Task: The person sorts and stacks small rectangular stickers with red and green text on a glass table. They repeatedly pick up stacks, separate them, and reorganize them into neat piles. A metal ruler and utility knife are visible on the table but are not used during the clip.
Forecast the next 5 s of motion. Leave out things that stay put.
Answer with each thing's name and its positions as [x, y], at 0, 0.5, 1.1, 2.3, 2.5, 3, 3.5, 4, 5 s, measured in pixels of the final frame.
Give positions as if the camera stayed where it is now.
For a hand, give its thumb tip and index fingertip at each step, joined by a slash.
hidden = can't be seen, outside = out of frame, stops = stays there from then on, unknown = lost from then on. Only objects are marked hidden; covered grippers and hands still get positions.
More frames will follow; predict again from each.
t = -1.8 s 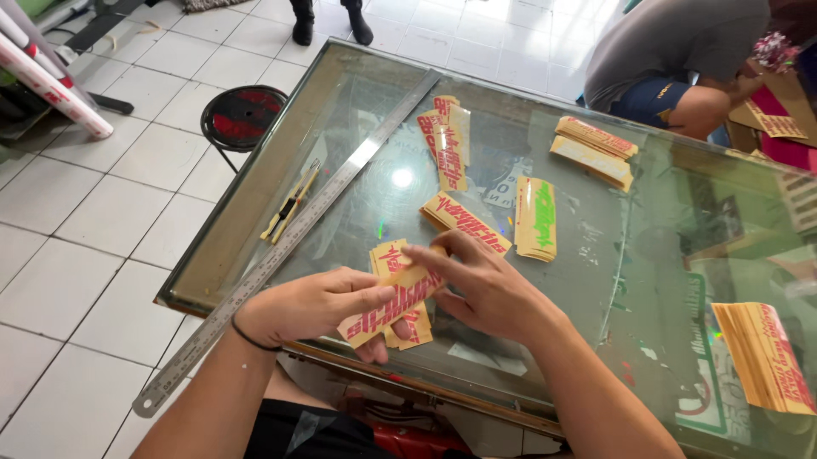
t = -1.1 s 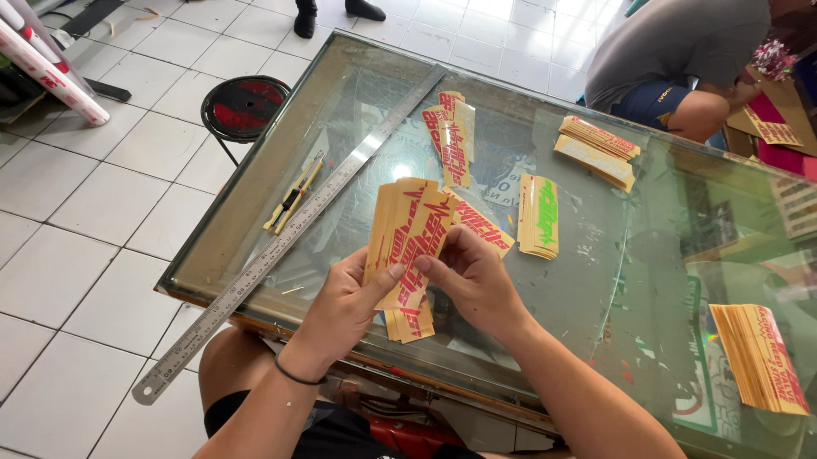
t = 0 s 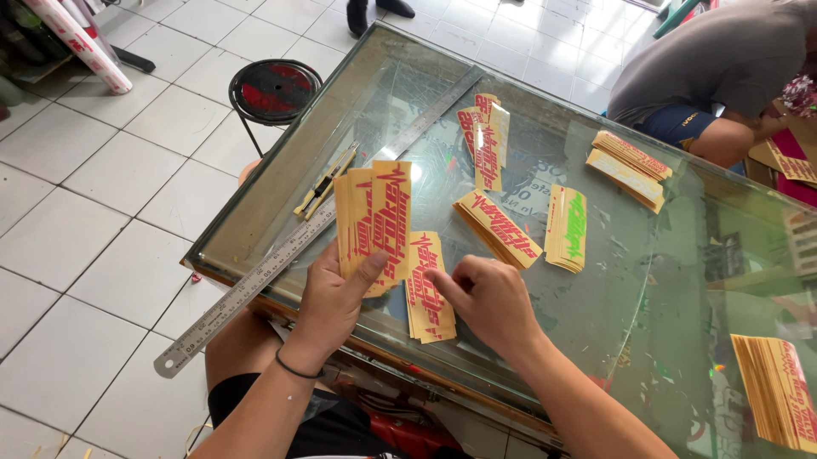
stack of red-lettered stickers: [371, 229] [381, 239] [411, 260] [381, 247] [368, 240] [388, 258] [375, 246] [392, 259] [365, 246]
red-lettered sticker: hidden hidden hidden [459, 237] [438, 260] [433, 285] hidden hidden hidden
red-lettered sticker: hidden hidden hidden hidden hidden hidden [454, 250] [437, 286] hidden
left hand: [385, 252]/[386, 239] [386, 255]/[392, 246] [420, 288]/[419, 269] [387, 273]/[395, 254] [377, 262]/[377, 240] [403, 280]/[402, 263] [379, 269]/[392, 241] [403, 280]/[402, 258] [374, 269]/[386, 238]
right hand: [432, 274]/[458, 292] [470, 249]/[467, 274] [436, 276]/[445, 275] [466, 251]/[477, 278] [444, 265]/[462, 290] [449, 260]/[455, 281] [466, 252]/[469, 276] [442, 265]/[450, 276] [436, 275]/[451, 288]

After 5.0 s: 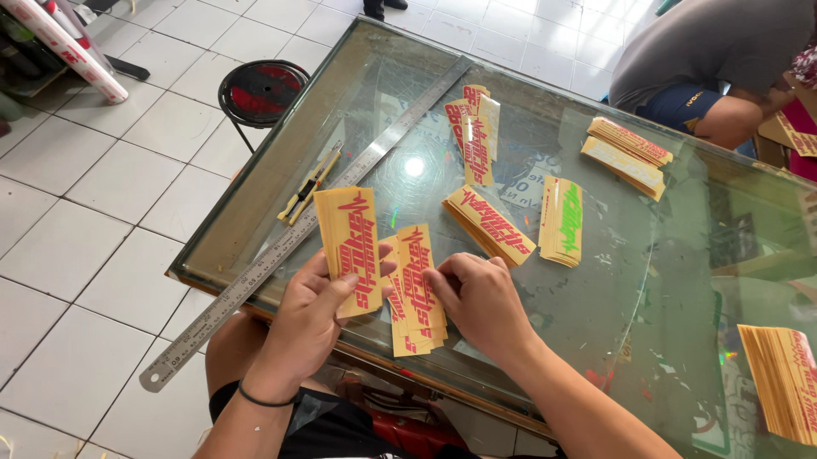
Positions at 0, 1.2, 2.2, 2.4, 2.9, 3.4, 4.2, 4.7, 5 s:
stack of red-lettered stickers: [349, 250] [355, 253] [372, 265] [392, 277] [367, 259] [365, 262] [362, 264] [366, 261] [375, 268]
red-lettered sticker: hidden hidden hidden hidden hidden hidden [442, 248] [419, 274] [421, 287]
left hand: [358, 273]/[371, 241] [362, 269]/[373, 246] [382, 284]/[385, 256] [398, 298]/[408, 269] [375, 279]/[376, 253] [373, 279]/[375, 242] [368, 284]/[368, 245] [376, 280]/[362, 243] [385, 288]/[371, 246]
right hand: [426, 276]/[443, 288] [416, 283]/[444, 293] [419, 273]/[449, 294] [416, 282]/[425, 286] [421, 281]/[450, 294] [440, 260]/[461, 285] [452, 254]/[459, 275] [419, 275]/[447, 292] [436, 265]/[427, 273]

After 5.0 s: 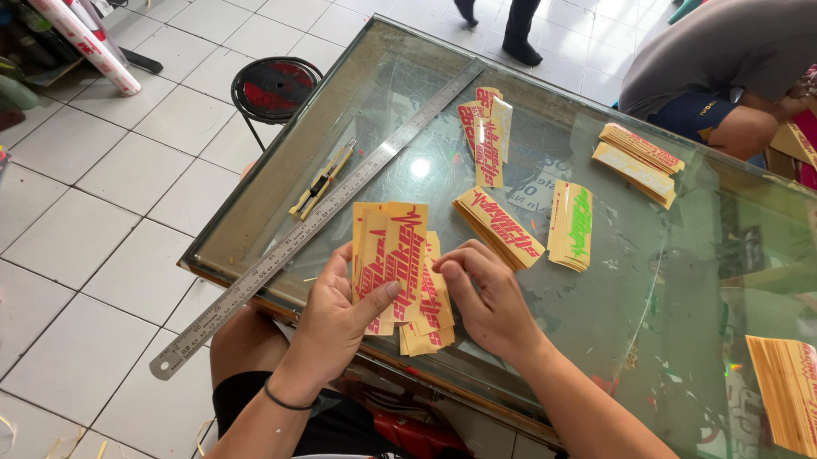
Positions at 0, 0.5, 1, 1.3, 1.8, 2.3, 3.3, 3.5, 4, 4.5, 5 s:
stack of red-lettered stickers: [387, 265] [370, 259] [380, 274] [372, 264] [405, 273] [381, 255] [383, 266] [387, 270] [373, 267] [360, 258] [363, 262]
red-lettered sticker: hidden hidden hidden hidden hidden hidden [405, 257] [407, 262] [438, 267] [440, 267] [426, 282]
left hand: [397, 285]/[382, 243] [381, 278]/[368, 235] [396, 298]/[395, 259] [385, 282]/[379, 246] [417, 296]/[420, 271] [395, 275]/[392, 252] [394, 284]/[397, 268] [399, 288]/[402, 267] [374, 275]/[394, 260] [354, 264]/[377, 247] [348, 260]/[382, 246]
right hand: [448, 264]/[437, 273] [435, 274]/[451, 285] [439, 269]/[444, 282] [435, 271]/[463, 290] [431, 278]/[437, 279] [433, 276]/[454, 288] [430, 276]/[456, 291] [442, 266]/[446, 278] [452, 258]/[452, 282] [462, 253]/[456, 282] [434, 272]/[444, 265]

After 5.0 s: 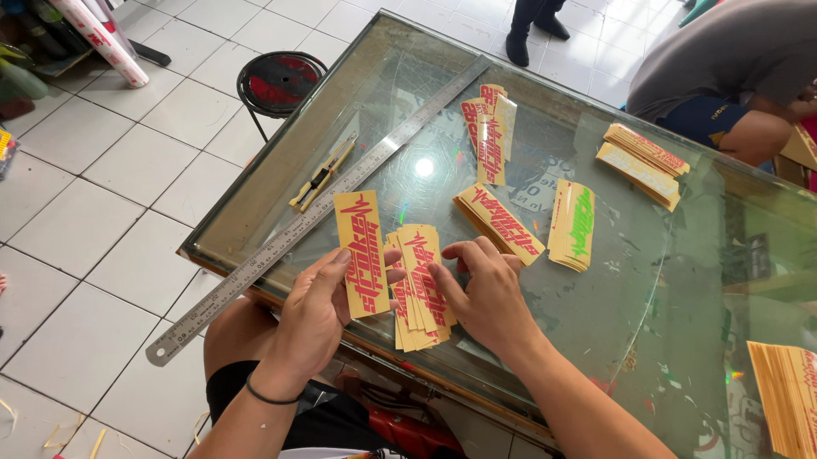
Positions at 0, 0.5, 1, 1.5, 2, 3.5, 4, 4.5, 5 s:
stack of red-lettered stickers: [361, 254] [369, 256] [373, 257] [427, 268] [433, 281] [433, 281] hidden hidden hidden
stack of green-lettered stickers: [572, 224] [572, 224] [572, 224] [572, 224] [574, 220] [504, 252] [395, 287] [385, 272] [414, 248]
left hand: [346, 252]/[382, 240] [330, 245]/[390, 247] [333, 244]/[394, 248] [400, 258]/[409, 235] [391, 262]/[386, 236] [421, 292]/[431, 243] [418, 272]/[439, 265] [410, 247]/[405, 268] [405, 254]/[437, 246]
right hand: [434, 267]/[443, 261] [451, 252]/[436, 260] [451, 253]/[435, 260] [433, 274]/[451, 297] [546, 214]/[605, 229] [493, 271]/[489, 255] [373, 359]/[371, 236] [383, 315]/[402, 230] [440, 223]/[439, 230]

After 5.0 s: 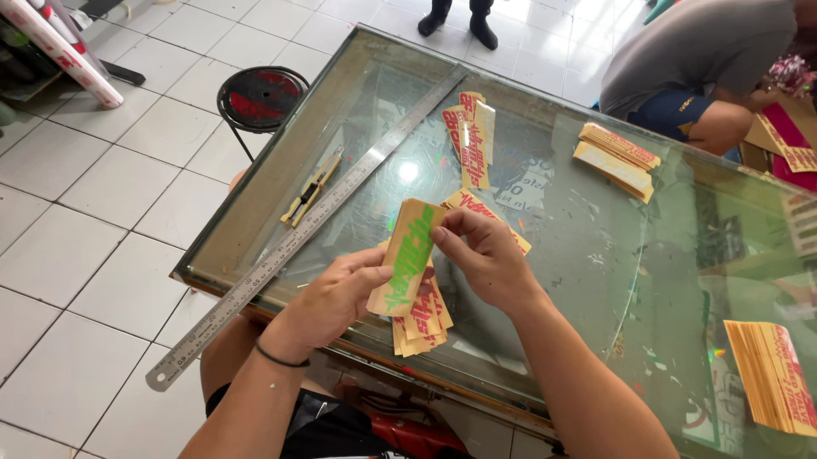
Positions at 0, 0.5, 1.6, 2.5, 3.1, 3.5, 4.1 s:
stack of green-lettered stickers: [405, 258] [370, 227] [400, 244] [347, 229] [354, 231] [384, 250] [341, 236]
left hand: [397, 264]/[426, 253] [374, 250]/[395, 229] [412, 261]/[417, 260] [353, 249]/[364, 235] [356, 254]/[363, 237] [390, 275]/[398, 264] [354, 255]/[360, 243]
right hand: [428, 231]/[427, 238] [397, 268]/[397, 264] [423, 253]/[424, 247] [420, 258]/[429, 278] [418, 267]/[442, 288] [403, 272]/[417, 270] [406, 282]/[436, 293]

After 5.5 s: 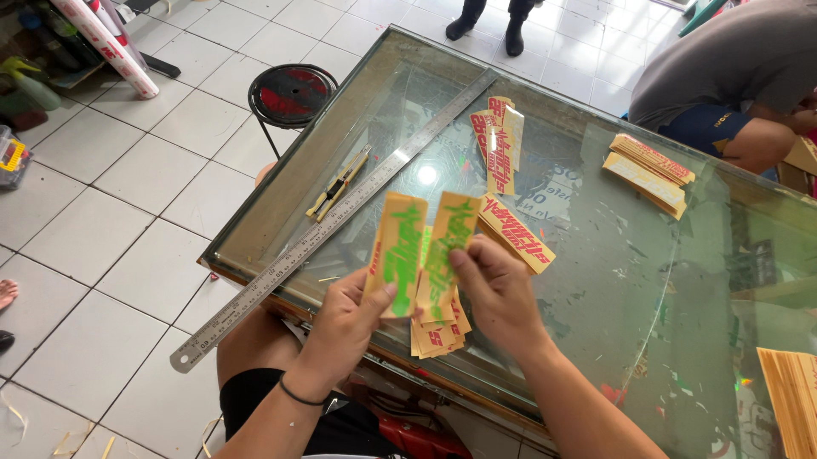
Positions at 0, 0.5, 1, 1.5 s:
stack of green-lettered stickers: [397, 255] [370, 238] [397, 255] [384, 253]
green-lettered sticker: [446, 256] [426, 279] [435, 282] [435, 282]
left hand: [397, 285]/[418, 267] [377, 266]/[386, 245] [404, 283]/[416, 265] [394, 276]/[406, 263]
right hand: [454, 254]/[455, 277] [427, 279]/[458, 296] [430, 274]/[433, 274] [524, 153]/[523, 185]

